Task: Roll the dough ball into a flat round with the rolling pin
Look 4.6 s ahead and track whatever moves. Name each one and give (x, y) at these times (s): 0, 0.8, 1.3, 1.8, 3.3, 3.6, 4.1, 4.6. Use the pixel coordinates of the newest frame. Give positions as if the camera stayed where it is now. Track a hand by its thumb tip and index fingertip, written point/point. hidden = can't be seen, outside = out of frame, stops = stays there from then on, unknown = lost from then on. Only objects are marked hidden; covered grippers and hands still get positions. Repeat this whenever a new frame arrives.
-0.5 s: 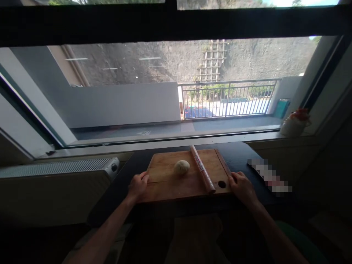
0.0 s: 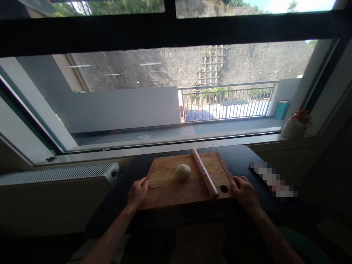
wooden rolling pin with red and white label: (205, 172) (205, 172) (205, 172) (205, 172) (205, 172) (203, 170) (204, 159) (182, 158)
left hand: (146, 181)/(146, 178) (146, 181)/(146, 178) (146, 180)/(146, 178) (146, 181)/(146, 178) (146, 178)/(145, 176) (157, 167)/(156, 163) (158, 162)/(161, 157) (169, 149)/(171, 150)
right hand: (233, 180)/(233, 178) (234, 180)/(233, 177) (234, 180)/(233, 177) (234, 180)/(233, 177) (234, 179)/(235, 172) (208, 176)/(215, 174) (215, 169)/(213, 168) (195, 161)/(196, 159)

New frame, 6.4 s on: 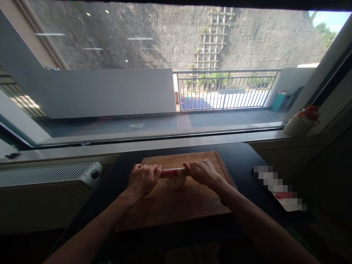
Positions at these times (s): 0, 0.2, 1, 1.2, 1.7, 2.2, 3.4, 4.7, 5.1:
wooden rolling pin with red and white label: (172, 173) (173, 174) (174, 175) (173, 166) (176, 168) (177, 174) (176, 170) (175, 175) (175, 174)
left hand: (161, 169)/(159, 174) (161, 170)/(159, 175) (160, 168)/(155, 179) (161, 163)/(156, 174) (162, 161)/(157, 172) (163, 166)/(158, 177) (162, 164)/(157, 175) (161, 166)/(158, 177) (161, 168)/(156, 178)
right hand: (184, 165)/(192, 174) (186, 165)/(192, 174) (187, 164)/(191, 172) (187, 157)/(191, 165) (189, 158)/(192, 166) (191, 163)/(193, 170) (189, 161)/(192, 169) (189, 164)/(192, 172) (190, 165)/(193, 174)

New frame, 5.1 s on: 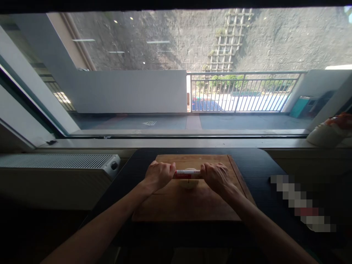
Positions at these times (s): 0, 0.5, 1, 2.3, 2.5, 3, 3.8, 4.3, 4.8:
left hand: (176, 166)/(170, 176) (176, 169)/(170, 180) (176, 166)/(171, 177) (180, 158)/(175, 166) (179, 163)/(173, 171) (178, 169)/(170, 176) (177, 167)/(170, 177) (178, 162)/(172, 172) (180, 160)/(174, 169)
right hand: (204, 166)/(206, 176) (205, 170)/(208, 179) (206, 167)/(208, 177) (206, 161)/(207, 167) (207, 164)/(208, 172) (208, 170)/(208, 178) (206, 170)/(208, 178) (206, 163)/(207, 172) (207, 161)/(208, 169)

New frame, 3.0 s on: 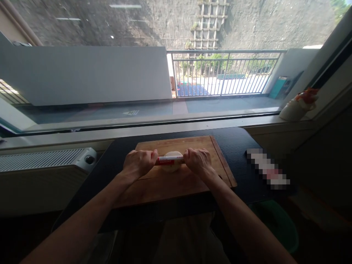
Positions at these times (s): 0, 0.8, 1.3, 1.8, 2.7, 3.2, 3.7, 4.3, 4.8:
wooden rolling pin with red and white label: (171, 160) (170, 161) (171, 154) (173, 151) (167, 162) (170, 159) (172, 154) (172, 149) (173, 155)
left hand: (157, 153)/(151, 162) (155, 151)/(151, 163) (157, 147)/(152, 157) (160, 145)/(155, 154) (153, 154)/(149, 164) (156, 151)/(152, 161) (160, 145)/(154, 155) (161, 143)/(157, 152) (160, 147)/(154, 159)
right hand: (188, 151)/(190, 158) (186, 151)/(189, 159) (186, 145)/(189, 153) (187, 142)/(190, 150) (183, 151)/(186, 159) (185, 148)/(188, 156) (186, 144)/(189, 152) (187, 140)/(189, 147) (188, 146)/(190, 154)

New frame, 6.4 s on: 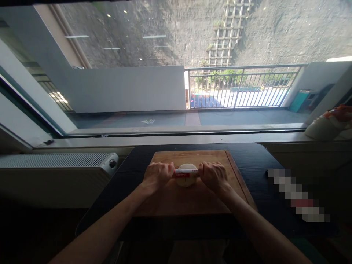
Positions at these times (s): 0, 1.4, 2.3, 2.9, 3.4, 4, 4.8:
wooden rolling pin with red and white label: (186, 173) (189, 161) (185, 168) (213, 160) stops
pale dough ball: (186, 177) (186, 177) (186, 177) (188, 177) (189, 175) (188, 176) (192, 165)
left hand: (174, 163)/(168, 173) (177, 154)/(173, 162) (174, 161)/(170, 171) (189, 166)/(190, 164) (194, 167)/(192, 165) (196, 171)/(195, 171) (196, 163)/(195, 158)
right hand: (202, 163)/(204, 171) (202, 153)/(205, 161) (200, 159)/(202, 167) (232, 159)/(232, 168) (230, 160)/(230, 169) stops

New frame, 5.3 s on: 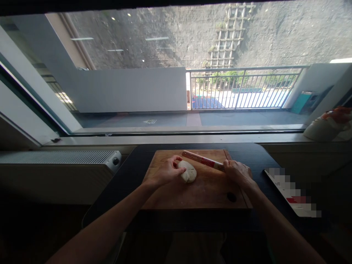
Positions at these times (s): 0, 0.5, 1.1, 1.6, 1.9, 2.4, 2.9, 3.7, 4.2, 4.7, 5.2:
wooden rolling pin with red and white label: (209, 162) (208, 162) (186, 166) (188, 162) (188, 160) (187, 167) (185, 174) (187, 174) (189, 172) (234, 182) (224, 180)
left hand: (185, 169)/(182, 161) (191, 175)/(190, 170) (172, 159)/(170, 168) (176, 153)/(171, 163) (176, 153)/(170, 161) (174, 157)/(170, 168) (171, 164)/(167, 173) (172, 163)/(169, 171) (174, 162)/(171, 171) (181, 185)/(179, 186) (183, 183)/(180, 185)
right hand: (226, 160)/(227, 168) (226, 161)/(228, 169) (201, 159)/(204, 167) (202, 155)/(204, 163) (202, 153)/(204, 160) (201, 158)/(203, 167) (203, 165)/(205, 173) (203, 165)/(204, 172) (203, 162)/(206, 171) (256, 176)/(261, 184) (243, 173)/(248, 180)

